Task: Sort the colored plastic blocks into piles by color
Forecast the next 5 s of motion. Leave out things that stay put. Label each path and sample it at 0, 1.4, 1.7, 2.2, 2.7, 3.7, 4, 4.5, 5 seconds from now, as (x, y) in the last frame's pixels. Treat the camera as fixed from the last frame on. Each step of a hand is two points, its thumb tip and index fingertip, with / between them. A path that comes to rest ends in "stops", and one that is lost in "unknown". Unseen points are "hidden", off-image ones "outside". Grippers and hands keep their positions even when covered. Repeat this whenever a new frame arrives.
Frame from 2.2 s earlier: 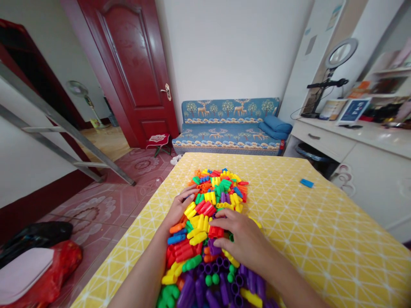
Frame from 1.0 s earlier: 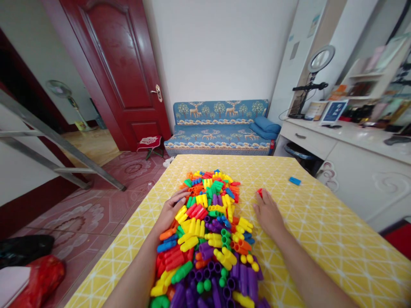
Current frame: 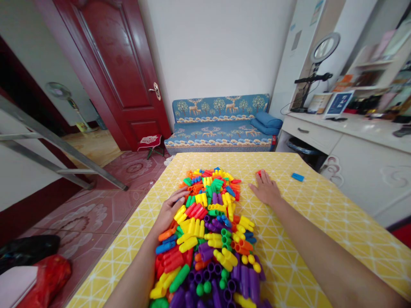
blue plastic block: (297, 177) (289, 171) (289, 171) (284, 170) stops
blue plastic block: hidden hidden hidden hidden hidden hidden (230, 189) (231, 188) (271, 191)

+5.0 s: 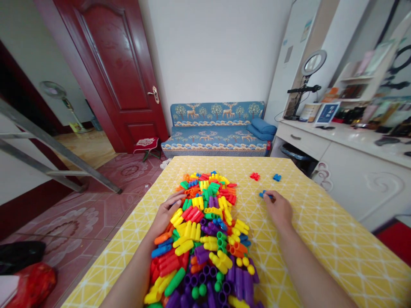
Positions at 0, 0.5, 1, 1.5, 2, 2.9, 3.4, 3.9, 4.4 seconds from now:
blue plastic block: (265, 195) (273, 194) (286, 184) (282, 179) stops
yellow plastic block: hidden hidden hidden hidden (222, 202) (222, 202) (224, 205) (257, 189) (260, 194)
right hand: (265, 194)/(264, 192) (261, 200)/(267, 194) (268, 189)/(282, 187) (265, 185)/(279, 183) (261, 192)/(271, 187) (226, 205)/(224, 194) (225, 210)/(223, 199) (254, 193)/(258, 188) (262, 197)/(265, 194)

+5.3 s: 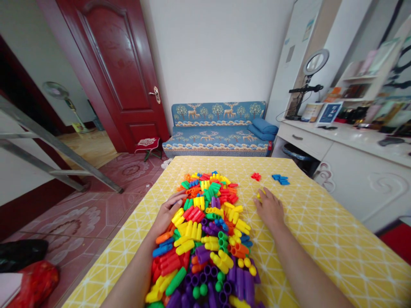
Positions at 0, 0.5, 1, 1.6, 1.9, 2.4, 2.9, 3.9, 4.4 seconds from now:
red plastic block: hidden hidden (224, 199) (224, 200) (224, 200) (246, 196) (243, 195) (253, 180) (255, 180)
right hand: (257, 199)/(258, 191) (258, 200)/(255, 193) (257, 197)/(257, 190) (227, 206)/(223, 195) (229, 208)/(226, 198) (242, 195)/(241, 189) (240, 198)/(237, 195) (240, 190)/(243, 182) (240, 190)/(241, 183)

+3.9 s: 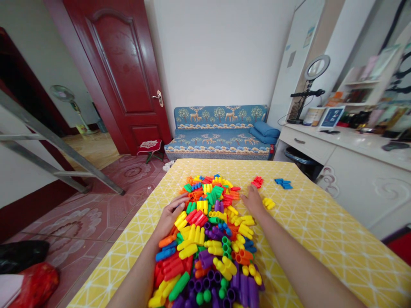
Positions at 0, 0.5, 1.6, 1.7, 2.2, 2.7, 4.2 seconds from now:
yellow plastic block: (247, 220) (247, 220) (259, 209) (278, 204) (283, 203) (278, 203) (286, 208)
right hand: (243, 193)/(246, 185) (242, 193)/(243, 186) (262, 215)/(261, 206) (277, 209)/(280, 201) (278, 204)/(278, 197) (275, 205)/(272, 200) (228, 214)/(221, 196)

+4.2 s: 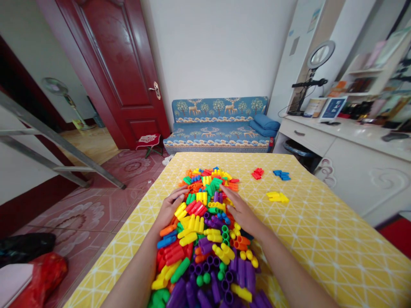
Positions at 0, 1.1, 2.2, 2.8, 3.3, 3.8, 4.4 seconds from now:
blue plastic block: hidden (231, 199) (216, 205) (272, 180) (289, 187) (286, 182) (286, 182)
red plastic block: hidden (220, 201) (203, 202) (200, 207) stops
left hand: (185, 195)/(189, 191) (185, 195)/(189, 192) (207, 202)/(210, 197) (209, 213)/(208, 190) stops
right hand: (226, 205)/(220, 187) (234, 197)/(228, 194) (218, 206)/(217, 201) (275, 181)/(276, 178) (295, 194)/(291, 187) (294, 196)/(286, 189) (296, 197)/(288, 190)

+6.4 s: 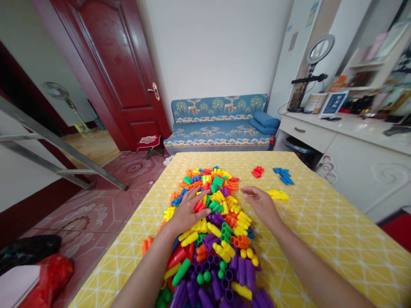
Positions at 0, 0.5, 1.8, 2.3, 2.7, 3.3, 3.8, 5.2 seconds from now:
yellow plastic block: (232, 202) (235, 204) (292, 196) stops
red plastic block: hidden hidden (235, 205) (235, 205) (235, 205) (234, 203) (255, 191) (252, 173)
right hand: (247, 193)/(244, 189) (233, 209)/(232, 197) (296, 194)/(297, 193) (292, 194)/(293, 195) (265, 196)/(261, 195) (238, 208)/(230, 210) (253, 196)/(251, 191) (243, 186)/(247, 176)

